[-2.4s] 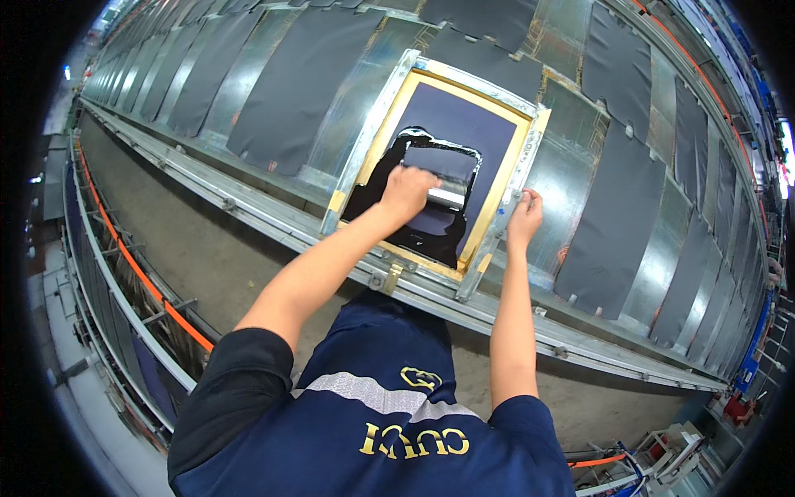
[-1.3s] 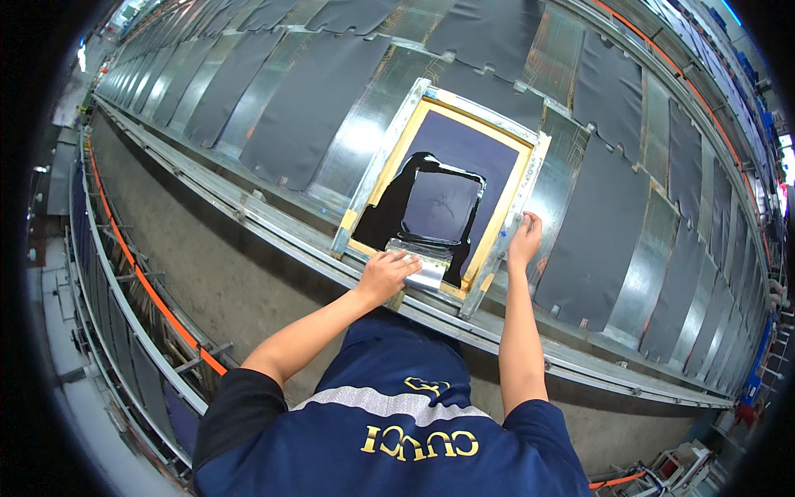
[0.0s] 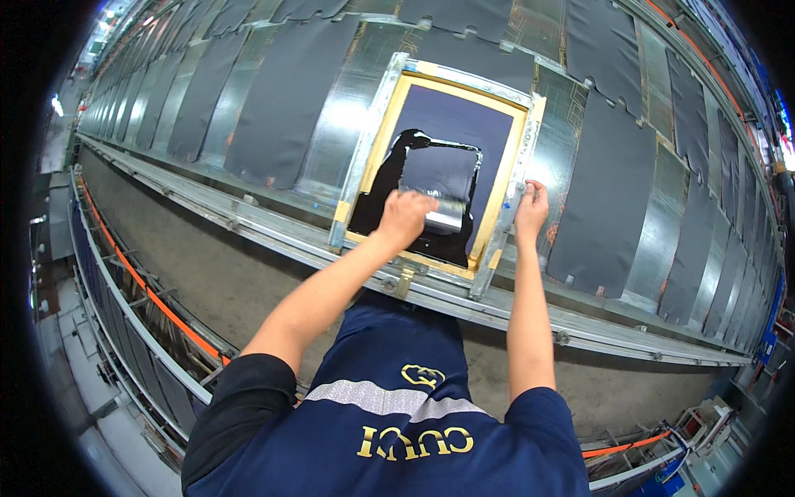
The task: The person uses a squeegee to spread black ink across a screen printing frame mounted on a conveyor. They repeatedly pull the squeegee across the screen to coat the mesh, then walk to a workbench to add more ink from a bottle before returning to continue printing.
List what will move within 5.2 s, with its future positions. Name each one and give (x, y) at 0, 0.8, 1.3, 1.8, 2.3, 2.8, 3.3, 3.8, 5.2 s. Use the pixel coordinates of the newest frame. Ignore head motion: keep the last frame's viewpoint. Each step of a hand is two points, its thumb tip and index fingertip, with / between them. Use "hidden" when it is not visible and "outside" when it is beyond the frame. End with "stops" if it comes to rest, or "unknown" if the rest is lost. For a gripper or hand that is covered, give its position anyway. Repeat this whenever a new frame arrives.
metal-handled squeegee: (435, 211) (255, 181) (259, 163) (260, 169) (273, 145) (225, 167) (183, 169) (202, 112) (182, 179)
screen printing frame with yellow border: (439, 171) (258, 124) (267, 127) (266, 128) (267, 132) (217, 119) (186, 120) stops
left hand: (419, 209)/(435, 206) (244, 194)/(254, 179) (250, 167)/(259, 155) (252, 169)/(261, 165) (263, 143)/(273, 140) (219, 179)/(225, 163) (179, 178)/(182, 167) (196, 114)/(203, 108) (177, 186)/(181, 178)
right hand: (530, 185)/(527, 184) (325, 122)/(329, 123) (338, 124)/(343, 124) (344, 128)/(347, 128) (345, 128)/(348, 129) (284, 103)/(289, 102) (229, 113)/(233, 112) (231, 114)/(236, 113) (231, 136)/(241, 129)

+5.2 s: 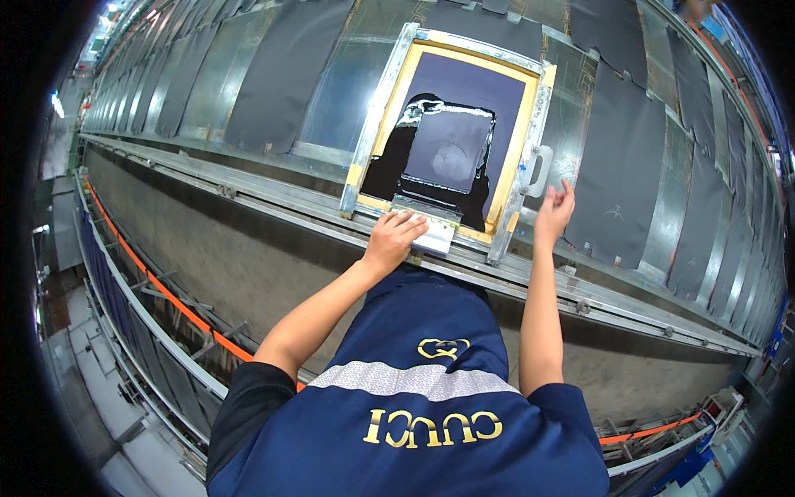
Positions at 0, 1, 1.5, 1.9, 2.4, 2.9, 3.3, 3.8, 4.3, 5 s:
metal-handled squeegee: (424, 227) (413, 177) (436, 166) (421, 159) (442, 208) (325, 150) (250, 140) (255, 170) (277, 99) (272, 120)
screen printing frame with yellow border: (451, 139) (451, 139) (451, 139) (445, 135) (453, 131) (363, 105) (290, 101) (295, 104) stops
left hand: (407, 237)/(426, 226) (413, 175)/(415, 181) (411, 181)/(411, 172) (417, 177)/(408, 169) (421, 223)/(446, 208) (310, 163)/(318, 145) (238, 148)/(245, 133) (246, 184)/(254, 168) (267, 100)/(276, 96) (266, 115)/(272, 118)
right hand: (550, 187)/(563, 181) (439, 200)/(430, 180) (457, 187)/(467, 155) (527, 157)/(542, 149) (543, 144)/(543, 140) (446, 92)/(445, 90) (340, 89)/(343, 87) (347, 92)/(349, 91) stops

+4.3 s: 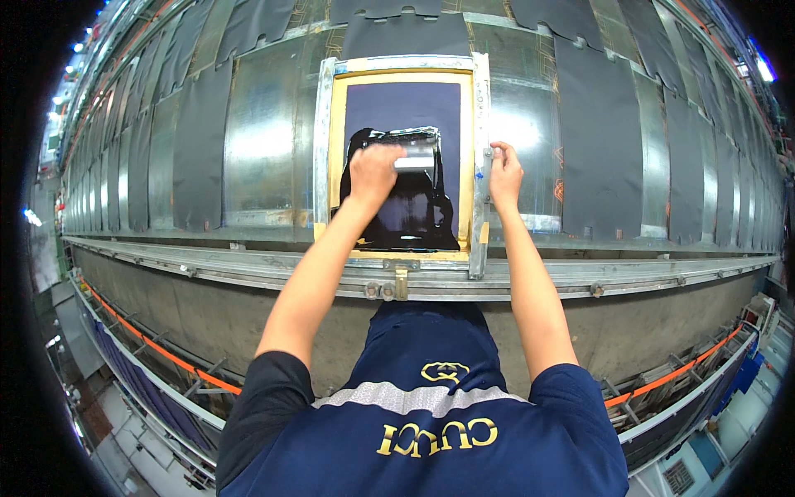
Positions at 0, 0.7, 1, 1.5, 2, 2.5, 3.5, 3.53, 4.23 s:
metal-handled squeegee: (405, 158) (406, 186) (403, 227) (238, 219) (213, 221) (215, 199) (219, 197) (219, 207) (155, 226)
screen printing frame with yellow border: (401, 162) (403, 162) (408, 155) (258, 151) (227, 162) (241, 171) (247, 169) (247, 170) (174, 178)
left hand: (389, 161)/(402, 155) (395, 181)/(403, 183) (392, 237)/(401, 223) (238, 233)/(235, 215) (205, 233)/(207, 218) (207, 204)/(211, 195) (212, 198)/(218, 194) (211, 205)/(217, 201) (155, 233)/(153, 224)
right hand: (498, 149)/(495, 147) (498, 148)/(494, 145) (504, 135)/(500, 131) (298, 126)/(299, 121) (258, 149)/(260, 146) (272, 151)/(274, 148) (279, 151)/(281, 148) (279, 150)/(281, 148) (176, 168)/(178, 166)

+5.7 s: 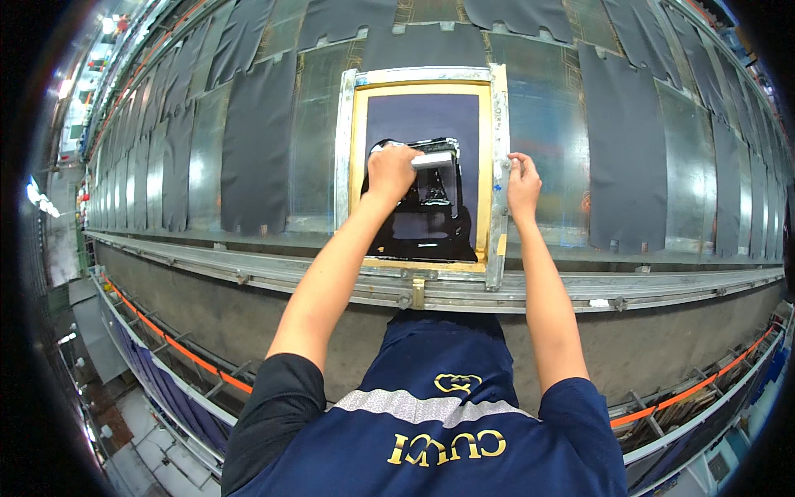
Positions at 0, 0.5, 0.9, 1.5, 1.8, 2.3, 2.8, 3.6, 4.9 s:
metal-handled squeegee: (425, 159) (406, 238) (279, 231) (259, 189) (260, 191) (261, 162) (253, 231) (178, 229) (176, 232)
screen printing frame with yellow border: (422, 174) (406, 168) (276, 176) (267, 180) (267, 180) (265, 182) (269, 178) (172, 187) (179, 179)
left hand: (410, 162)/(420, 159) (389, 252)/(399, 233) (274, 240)/(275, 225) (250, 195)/(255, 189) (253, 191)/(258, 187) (252, 167)/(258, 160) (247, 237)/(251, 228) (171, 238)/(172, 227) (167, 240)/(171, 229)
right hand: (517, 159)/(513, 156) (500, 137)/(496, 135) (338, 153)/(338, 151) (322, 160)/(324, 158) (323, 162)/(325, 160) (321, 161)/(322, 159) (317, 147)/(319, 144) (190, 179)/(192, 176) (189, 186)/(192, 179)

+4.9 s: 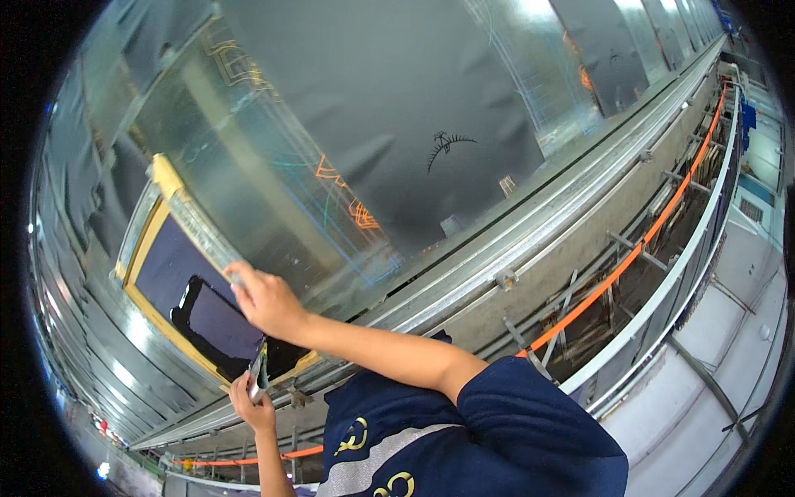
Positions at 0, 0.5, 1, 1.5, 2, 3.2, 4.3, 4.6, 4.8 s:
metal-handled squeegee: (257, 372) (269, 365) (224, 334) (250, 354) (228, 323) (199, 416) (144, 366) (182, 398) (187, 413)
screen printing frame with yellow border: (205, 296) (204, 316) (212, 303) (212, 300) (214, 300) (158, 375) (160, 373) stops
left hand: (258, 395)/(248, 376) (272, 381)/(261, 369) (222, 346)/(220, 335) (241, 354)/(243, 348) (218, 328)/(222, 319) (202, 420)/(196, 416) (141, 369)/(142, 364) (180, 401)/(181, 397) (187, 414)/(183, 412)
right hand: (235, 287)/(231, 269) (239, 255)/(239, 238) (248, 244)/(248, 233) (251, 242)/(250, 232) (248, 236)/(248, 226) (156, 354)/(157, 348) (157, 353)/(157, 346) (156, 347)/(156, 339) (146, 357)/(146, 350)

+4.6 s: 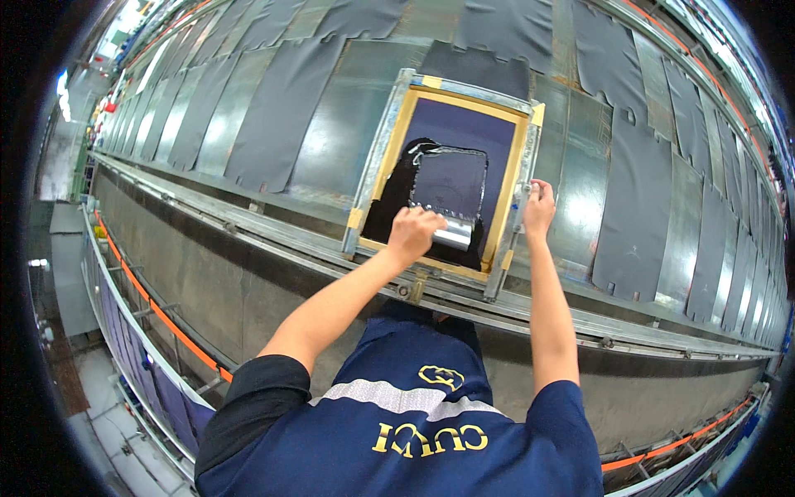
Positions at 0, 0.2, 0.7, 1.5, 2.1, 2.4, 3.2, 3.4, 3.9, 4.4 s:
metal-handled squeegee: (443, 229) (430, 242) (283, 197) (285, 133) (286, 130) (279, 171) (190, 174) (182, 180) (198, 127) (191, 148)
screen printing frame with yellow border: (446, 180) (443, 179) (302, 144) (290, 148) (290, 148) (293, 152) (206, 139) stops
left hand: (431, 225)/(442, 225) (419, 242)/(430, 234) (276, 207)/(283, 195) (275, 138)/(282, 134) (277, 132)/(283, 129) (270, 172)/(278, 169) (187, 183)/(189, 171) (178, 187)/(181, 177) (192, 134)/(196, 128) (187, 150)/(190, 144)
right hand: (536, 185)/(535, 183) (539, 175)/(536, 172) (371, 139)/(372, 138) (344, 140)/(346, 141) (345, 140)/(347, 140) (353, 142)/(355, 142) (232, 129)/(235, 129) stops

